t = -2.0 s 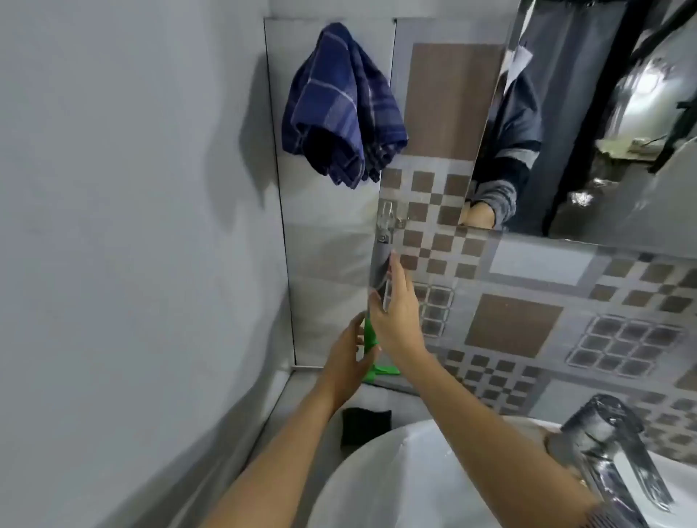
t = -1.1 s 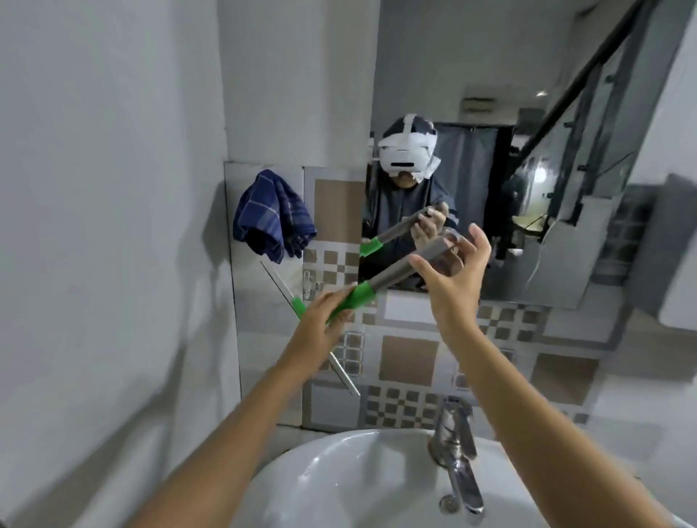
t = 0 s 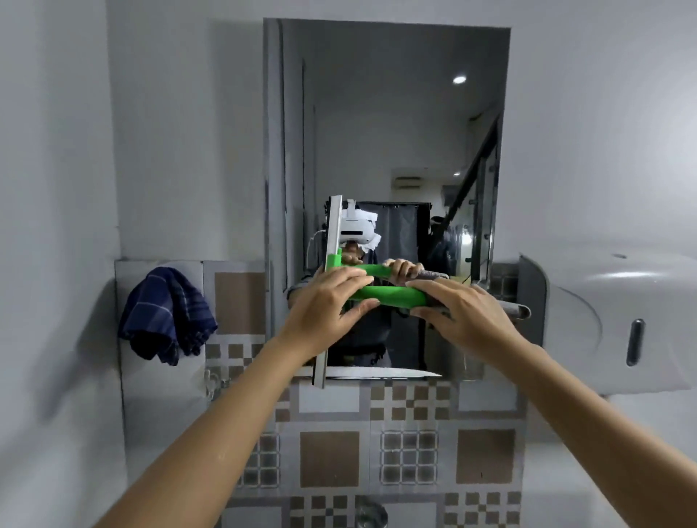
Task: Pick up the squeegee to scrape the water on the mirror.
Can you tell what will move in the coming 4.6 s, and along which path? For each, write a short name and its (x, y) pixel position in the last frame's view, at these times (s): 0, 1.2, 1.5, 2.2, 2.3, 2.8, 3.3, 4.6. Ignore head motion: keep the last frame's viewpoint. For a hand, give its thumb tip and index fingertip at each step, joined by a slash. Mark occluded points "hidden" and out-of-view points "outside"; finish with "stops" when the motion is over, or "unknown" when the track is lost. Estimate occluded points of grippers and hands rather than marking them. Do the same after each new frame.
green and grey squeegee: (390, 295) (321, 100) (324, 95) (424, 90) (446, 92) (476, 121) (429, 158) (360, 182)
left hand: (377, 299)/(372, 272) (316, 253)/(289, 215) (317, 255)/(289, 215) (317, 254)/(287, 213) (317, 257)/(286, 214) (317, 257)/(288, 215) (313, 259)/(289, 215) (320, 292)/(293, 254)
right hand: (411, 308)/(404, 276) (340, 99)/(340, 91) (344, 92)/(346, 94) (446, 96)/(443, 96) (470, 101)/(468, 105) (485, 145)/(486, 149) (419, 167)/(411, 186) (371, 198)/(385, 196)

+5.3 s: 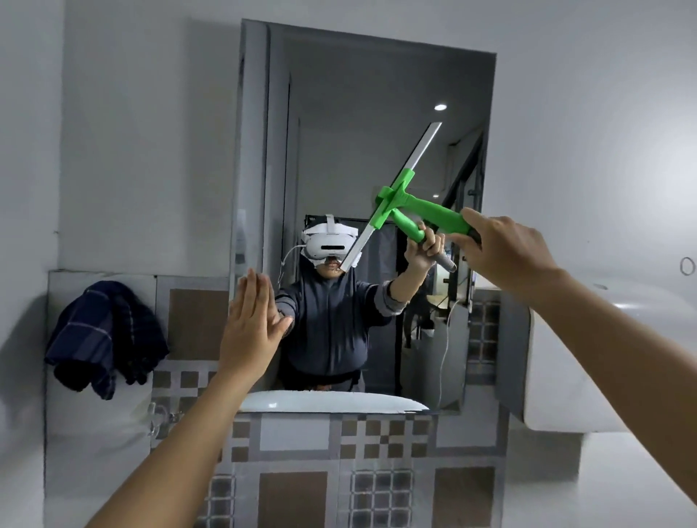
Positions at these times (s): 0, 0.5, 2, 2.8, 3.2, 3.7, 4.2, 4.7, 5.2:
green and grey squeegee: (433, 213) (452, 240) (318, 273) (351, 276) (394, 283) (427, 305) (433, 335) (429, 374) (375, 380)
left hand: (289, 322)/(260, 274) (290, 317)/(258, 274) (275, 351)/(254, 305) (282, 366)/(249, 328) (281, 367)/(247, 328) (285, 365)/(248, 328) (282, 369)/(248, 330) (266, 324)/(247, 284) (263, 259)/(253, 218)
right hand: (454, 228)/(465, 221) (463, 265)/(472, 260) (298, 292)/(303, 308) (369, 301)/(384, 282) (417, 307)/(428, 291) (452, 340)/(460, 316) (441, 369)/(455, 357) (424, 403)/(439, 402) (353, 394)/(347, 409)

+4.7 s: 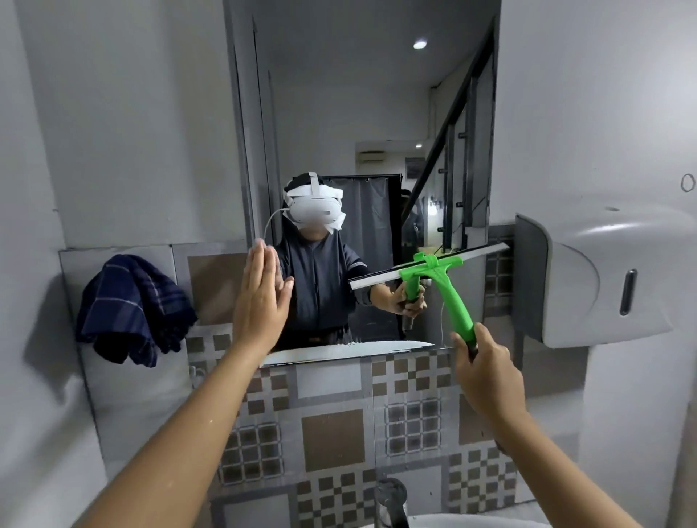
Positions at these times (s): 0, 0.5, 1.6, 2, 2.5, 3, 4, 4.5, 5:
green and grey squeegee: (455, 308) (400, 319) (326, 342) (381, 343) (443, 354) (442, 372) (353, 394) (325, 407) (343, 429)
left hand: (290, 280)/(266, 243) (278, 216)/(263, 174) (284, 236)/(267, 193) (289, 263)/(266, 224) (291, 265)/(267, 231) (292, 273)/(267, 233) (288, 278)/(267, 237) (281, 301)/(269, 259) (277, 350)/(266, 321)
right hand: (454, 335)/(467, 333) (387, 334)/(383, 349) (326, 374)/(341, 363) (406, 363)/(415, 344) (452, 397)/(462, 377) (442, 404)/(454, 409) (347, 415)/(351, 430) (326, 431)/(335, 440) (352, 463)/(363, 465)

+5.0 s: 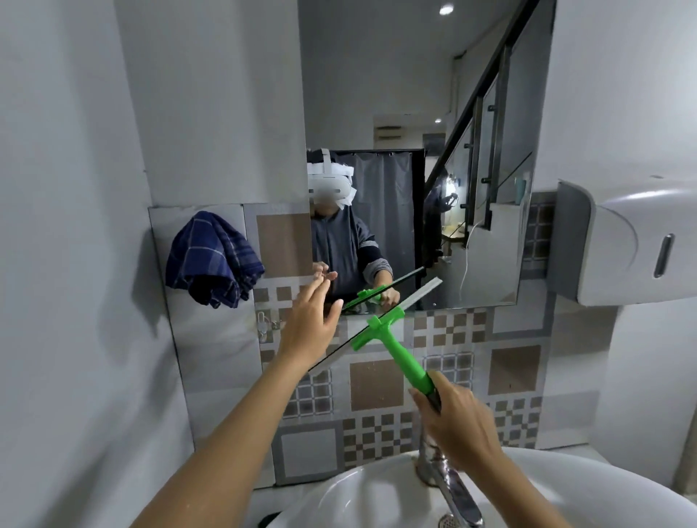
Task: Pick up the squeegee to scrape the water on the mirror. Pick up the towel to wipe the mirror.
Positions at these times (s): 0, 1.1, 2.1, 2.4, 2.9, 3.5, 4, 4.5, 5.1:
green and grey squeegee: (405, 359) (298, 359) (255, 450) (256, 445) (265, 433) (270, 412) stops
blue plaid towel: (212, 260) (212, 260) (212, 260) (212, 260) (212, 260) (223, 260) (238, 248) (231, 209) (295, 314)
left hand: (340, 298)/(328, 274) (298, 375)/(297, 346) (262, 475)/(250, 443) (263, 470)/(250, 438) (268, 448)/(262, 423) (206, 242)/(197, 219) (217, 250)/(202, 210) (225, 211)/(195, 143) (280, 271)/(290, 264)
right hand: (408, 391)/(417, 393) (304, 323)/(349, 272) (248, 427)/(271, 380) (247, 422)/(269, 375) (260, 416)/(274, 371) (242, 250)/(243, 238) (252, 205)/(243, 203) (223, 124)/(202, 128) (295, 190)/(272, 184)

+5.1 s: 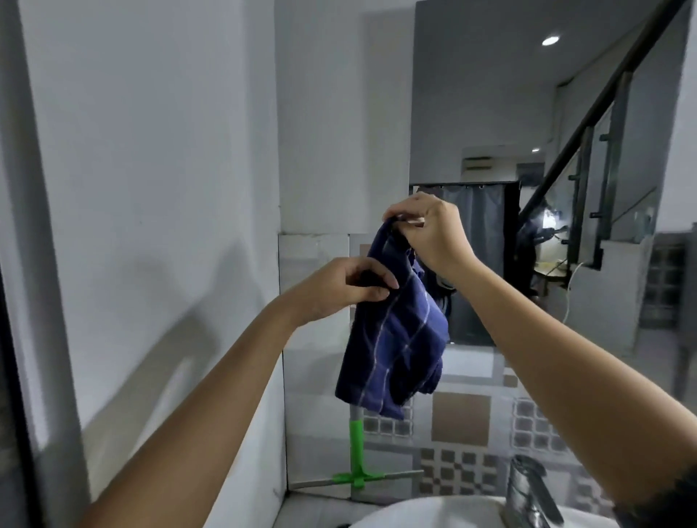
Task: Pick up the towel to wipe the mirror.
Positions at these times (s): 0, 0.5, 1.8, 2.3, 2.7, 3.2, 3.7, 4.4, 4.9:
blue plaid towel: (394, 332) (393, 374) (506, 348) (502, 139) (488, 86) (482, 88) (482, 89) (496, 40) (637, 57)
left hand: (389, 293)/(398, 288) (378, 336)/(387, 313) (455, 314)/(455, 298) (486, 127)/(463, 88) (478, 71)/(458, 29) (474, 73)/(457, 32) (449, 128)/(434, 90) (448, 158)/(429, 119) (447, 158)/(428, 121)
right hand: (404, 226)/(386, 221) (424, 352)/(417, 332) (524, 318)/(522, 303) (530, 94)/(526, 86) (510, 36)/(510, 28) (507, 28)/(499, 9) (468, 62)/(487, 30) (458, 44)/outside (606, 22)/outside

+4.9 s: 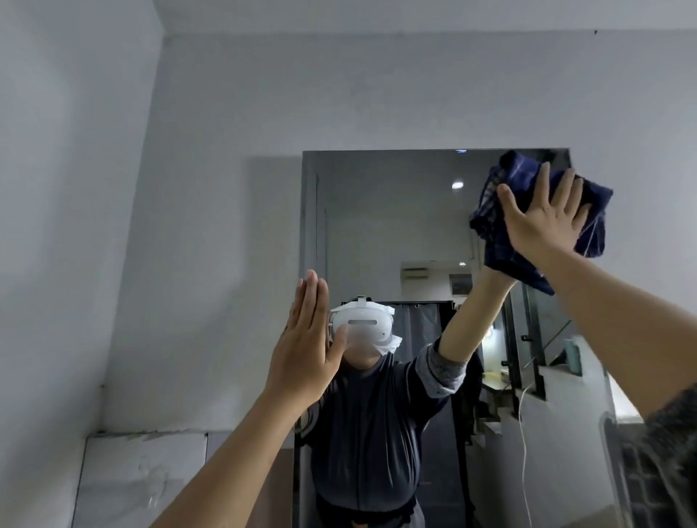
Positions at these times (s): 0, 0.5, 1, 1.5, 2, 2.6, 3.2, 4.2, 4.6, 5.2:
blue plaid towel: (539, 221) (395, 236) (440, 273) (555, 317) (456, 339) (474, 379) (497, 472) outside outside outside
left hand: (345, 324)/(318, 277) (348, 370)/(321, 320) (349, 395)/(319, 341) (349, 390)/(318, 336) (332, 255)/(313, 214) (338, 290)/(317, 251) (342, 358)/(332, 310) (336, 410)/(322, 364) (333, 480)/(322, 429) outside
right hand: (500, 187)/(548, 163) (346, 220)/(384, 183) (400, 306)/(390, 252) (512, 289)/(560, 265) (403, 312)/(453, 283) (438, 417)/(423, 354) (447, 435)/(500, 413) (513, 521)/(551, 467) outside outside

